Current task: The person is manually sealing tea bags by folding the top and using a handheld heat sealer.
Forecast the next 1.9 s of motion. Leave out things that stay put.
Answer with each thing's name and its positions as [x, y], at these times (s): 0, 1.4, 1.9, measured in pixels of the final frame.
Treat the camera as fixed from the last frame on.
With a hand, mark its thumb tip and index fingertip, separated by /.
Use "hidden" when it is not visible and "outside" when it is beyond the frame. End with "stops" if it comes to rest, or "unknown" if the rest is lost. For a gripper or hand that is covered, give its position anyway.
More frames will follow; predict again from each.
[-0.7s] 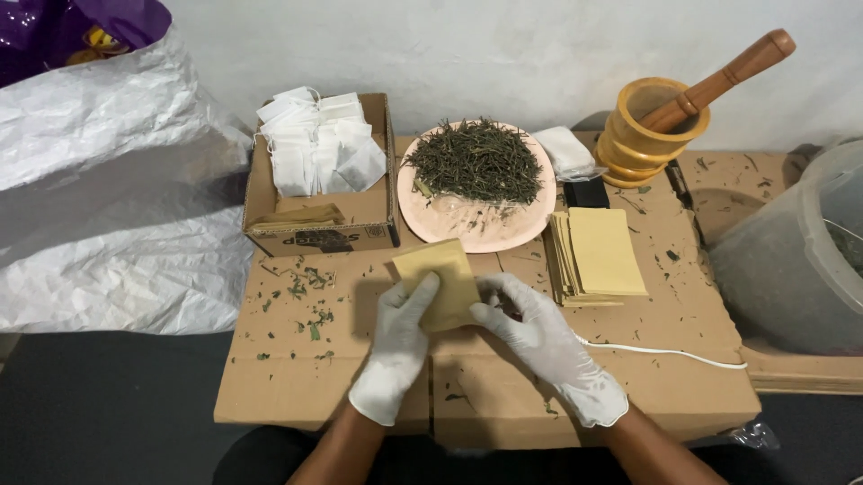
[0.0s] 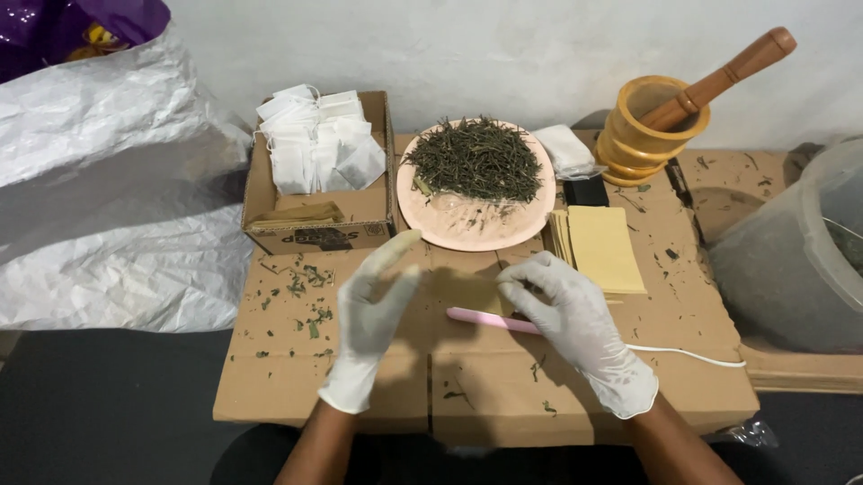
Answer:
brown paper sachet: [462, 290] [312, 161] [312, 199]
left hand: [421, 271]/[420, 238] [292, 151]/[295, 150] [288, 192]/[278, 193]
right hand: [504, 290]/[503, 281] [759, 250]/[741, 234] [705, 261]/[685, 242]

